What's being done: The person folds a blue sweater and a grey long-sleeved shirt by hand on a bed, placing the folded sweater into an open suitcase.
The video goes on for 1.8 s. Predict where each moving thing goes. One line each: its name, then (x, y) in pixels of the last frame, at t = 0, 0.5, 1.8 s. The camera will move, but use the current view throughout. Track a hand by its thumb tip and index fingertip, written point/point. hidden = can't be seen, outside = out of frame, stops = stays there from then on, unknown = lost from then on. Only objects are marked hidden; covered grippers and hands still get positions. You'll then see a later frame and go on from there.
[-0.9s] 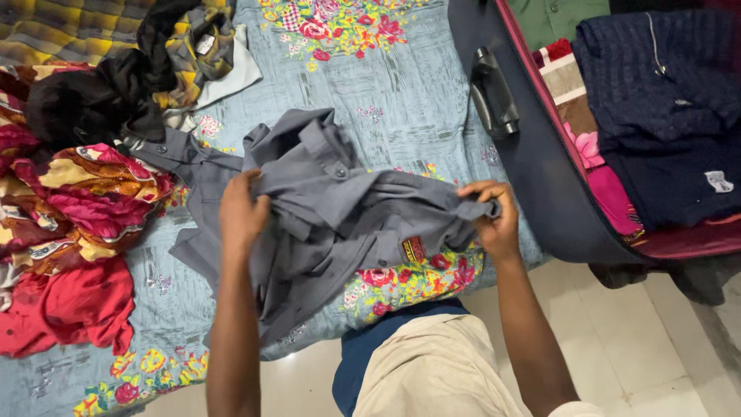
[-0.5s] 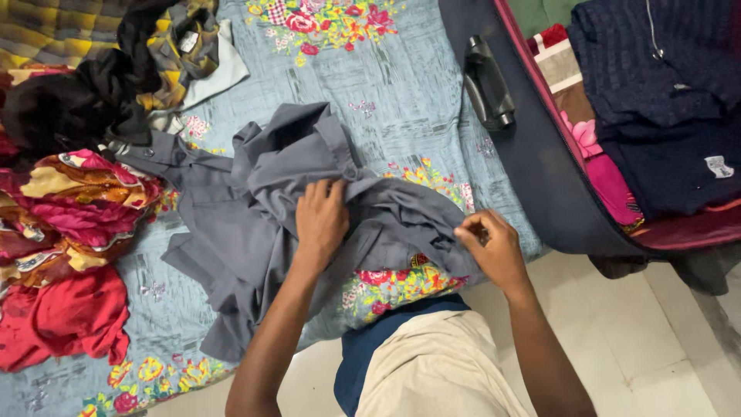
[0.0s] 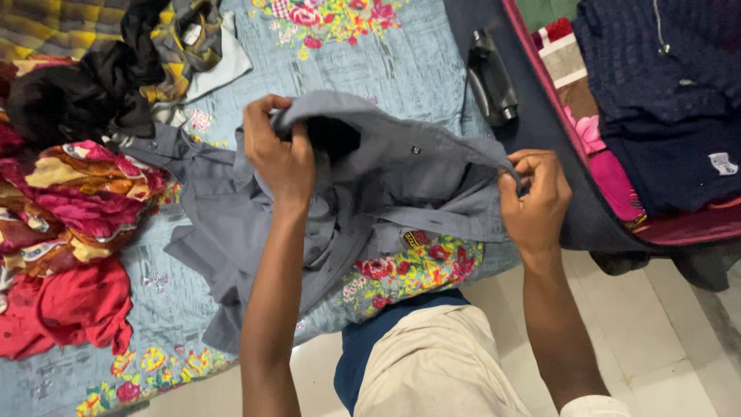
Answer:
grey long-sleeved shirt: (324, 208) (313, 202) (303, 218)
left hand: (294, 125)/(284, 110) (427, 210)/(416, 177) (283, 216)/(251, 188)
right hand: (501, 173)/(516, 169) (489, 183)/(501, 163) (437, 209)/(434, 193)

